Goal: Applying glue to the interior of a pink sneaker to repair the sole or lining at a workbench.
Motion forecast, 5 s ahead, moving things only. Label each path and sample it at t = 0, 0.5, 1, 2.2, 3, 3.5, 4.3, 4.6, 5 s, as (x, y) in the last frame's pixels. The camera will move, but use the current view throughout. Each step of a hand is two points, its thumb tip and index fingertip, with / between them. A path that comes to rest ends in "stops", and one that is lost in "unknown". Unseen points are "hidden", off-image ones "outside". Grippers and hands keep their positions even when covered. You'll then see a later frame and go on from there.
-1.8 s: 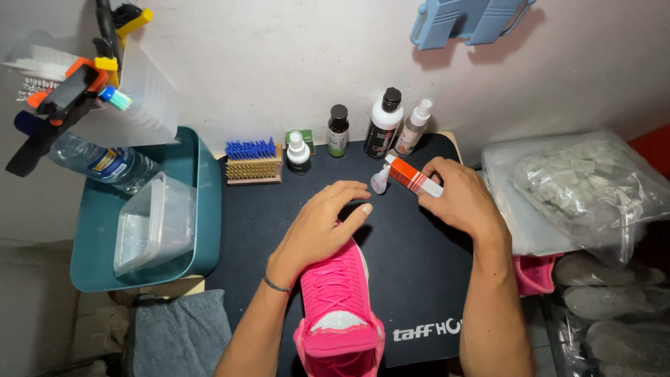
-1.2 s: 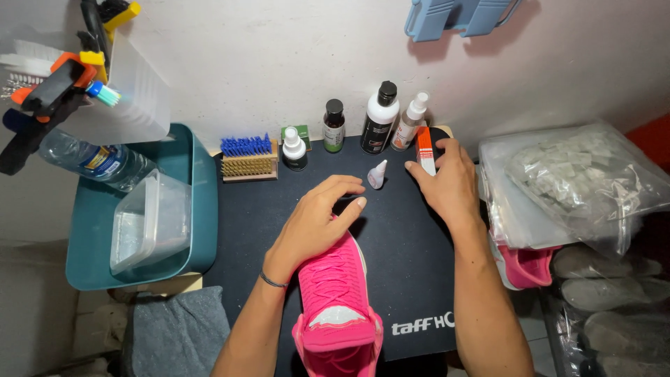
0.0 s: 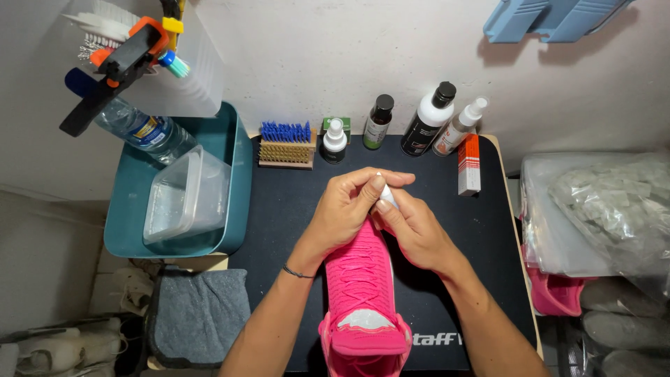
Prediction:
small translucent glue bottle: (387, 198) (388, 197) (387, 193) (382, 192) (387, 192) (394, 195) (409, 176) (400, 177) (399, 177)
small white conical glue cap: (382, 183) (385, 185) (383, 182) (374, 179) (373, 180) (386, 197) (340, 170) (332, 178) (323, 187)
left hand: (386, 173)/(407, 179) (392, 172)/(400, 173) (388, 170)/(396, 164) (371, 161)/(385, 162) (373, 161)/(389, 160) (387, 185)/(402, 182) (338, 158)/(345, 157) (326, 180)/(329, 178) (331, 190)/(336, 179)
right hand: (381, 203)/(375, 218) (381, 197)/(381, 206) (383, 193)/(381, 200) (379, 193)/(378, 202) (380, 192)/(377, 193) (380, 192)/(378, 187) (407, 171)/(404, 165) (393, 178)/(397, 165) (390, 185)/(402, 161)

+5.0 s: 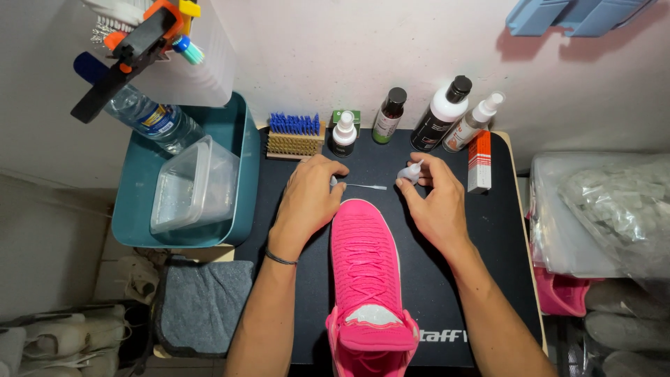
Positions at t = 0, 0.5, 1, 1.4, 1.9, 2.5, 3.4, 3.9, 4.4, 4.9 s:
orange and white glue box: (479, 161) (479, 161) (479, 161) (479, 161) (479, 161) (479, 161) (479, 161) (529, 146) (412, 191) (421, 197)
thin clear applicator tip: (368, 186) (368, 186) (377, 180) (387, 185) (392, 190) (389, 192) (383, 176) (376, 191) stops
left hand: (340, 184)/(346, 173) (346, 184)/(348, 184) (358, 175)/(359, 179) (375, 186)/(380, 177) (387, 192)/(395, 187) (386, 191)/(393, 185) (372, 183)/(376, 177) (373, 174)/(377, 168) (431, 209)/(408, 169) (422, 199)/(410, 175)
right hand: (401, 181)/(414, 156) (413, 184)/(431, 146) (384, 194)/(388, 179) (391, 189)/(394, 186) (389, 192)/(398, 190) (389, 193)/(393, 189) (481, 164)/(476, 163) (506, 167)/(543, 146) (404, 192)/(417, 183) (387, 190)/(414, 186)

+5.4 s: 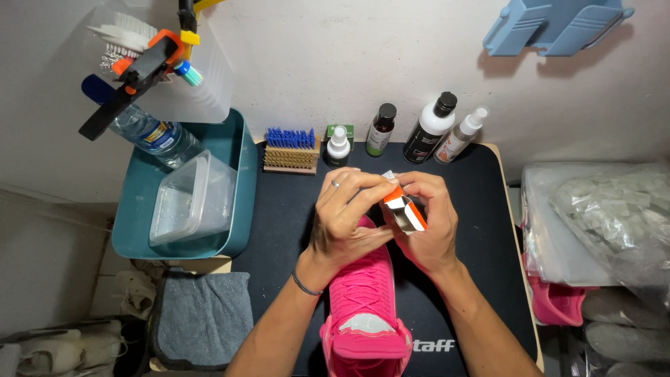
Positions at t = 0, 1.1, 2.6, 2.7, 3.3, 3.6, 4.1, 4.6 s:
orange and white glue box: (403, 206) (457, 170) (452, 181) stops
small translucent glue bottle: (402, 184) (402, 184) (384, 192) (383, 191) (380, 192) (382, 192) (379, 192) (291, 181)
left hand: (411, 210)/(397, 188) (343, 166)/(344, 147) (388, 194)/(391, 183) (388, 192)/(389, 182) (389, 190)/(380, 182) (394, 194)/(379, 184) (390, 195)/(381, 189) (303, 165)/(292, 167)
right hand: (381, 200)/(408, 192) (462, 169)/(482, 158) (382, 202)/(379, 200) (381, 201)/(378, 195) (371, 208)/(382, 194) (373, 210)/(381, 205) (375, 204)/(375, 195) (335, 188)/(330, 192)

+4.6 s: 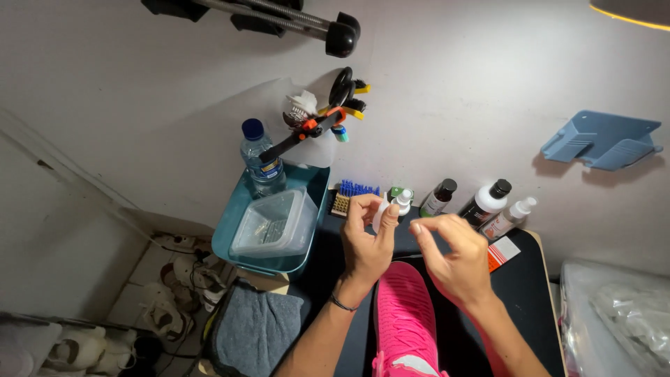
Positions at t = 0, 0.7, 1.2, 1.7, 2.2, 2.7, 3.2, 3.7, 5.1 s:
small translucent glue bottle: (381, 215) (360, 200) (365, 205) (383, 199) (442, 244) (457, 240) (448, 241) (446, 239) (456, 242)
black-handled scissors: (341, 89) (340, 85) (396, 74) (453, 233) (447, 275) (452, 274) (461, 252) (454, 271) (445, 272)
left hand: (395, 204)/(382, 204) (369, 192)/(367, 196) (376, 198)/(376, 200) (380, 199)/(385, 204) (456, 241)/(448, 247) (453, 237)/(461, 244) (459, 240)/(457, 237) (458, 241)/(454, 234) (461, 247)/(464, 243)
right hand: (416, 226)/(411, 229) (350, 87)/(332, 78) (431, 78)/(416, 74) (465, 251)/(470, 256) (456, 284)/(464, 280) (456, 289)/(469, 285) (453, 259)/(450, 254) (445, 274)/(447, 279) (437, 276)/(443, 284)

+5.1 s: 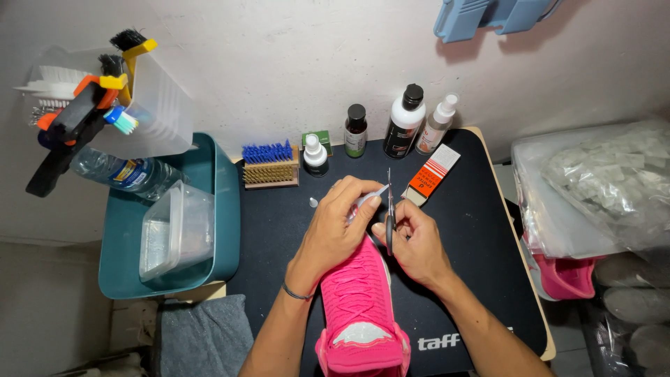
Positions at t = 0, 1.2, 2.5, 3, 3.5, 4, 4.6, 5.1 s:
small translucent glue bottle: (367, 198) (373, 200) (363, 199) (362, 200) (357, 200) (356, 201) stops
left hand: (377, 199)/(383, 191) (380, 201)/(390, 188) (375, 197)/(383, 186) (375, 198)/(383, 187) (373, 200)/(368, 190) (372, 199)/(369, 190) (367, 202)/(369, 197) (367, 201)/(368, 196)
right hand: (376, 227)/(387, 231) (377, 227)/(392, 238) stops

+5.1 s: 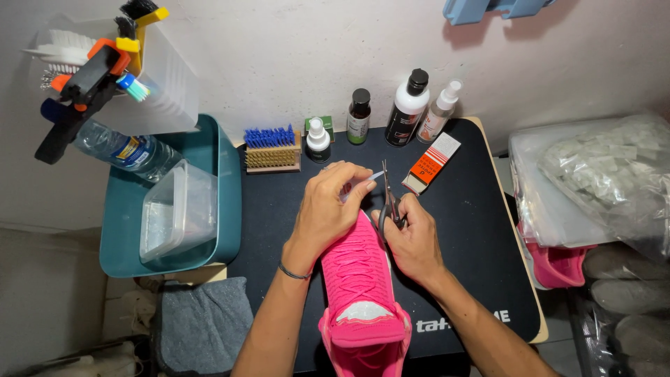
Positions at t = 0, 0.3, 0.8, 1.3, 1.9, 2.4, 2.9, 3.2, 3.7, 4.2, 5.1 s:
small translucent glue bottle: (357, 185) (356, 185) (354, 185) (352, 185) (354, 184) (353, 183) (353, 184) (351, 182) (361, 178) (334, 170) (335, 173)
left hand: (372, 183)/(373, 179) (370, 182)/(371, 178) (368, 182)/(371, 178) (367, 181)/(370, 175) (368, 182)/(371, 176) (367, 181)/(370, 175) (367, 183)/(370, 176) (364, 180)/(369, 174) (367, 177)/(373, 169) (337, 159)/(339, 154) (340, 163)/(341, 157)
right hand: (378, 214)/(398, 226) (377, 214)/(397, 226) (377, 213)/(398, 227) (377, 212)/(398, 226) (375, 213)/(396, 222) (377, 212)/(397, 225) (376, 215)/(397, 226) (381, 206)/(400, 221) (382, 209)/(402, 220) (388, 219)/(409, 221) (391, 228)/(410, 226)

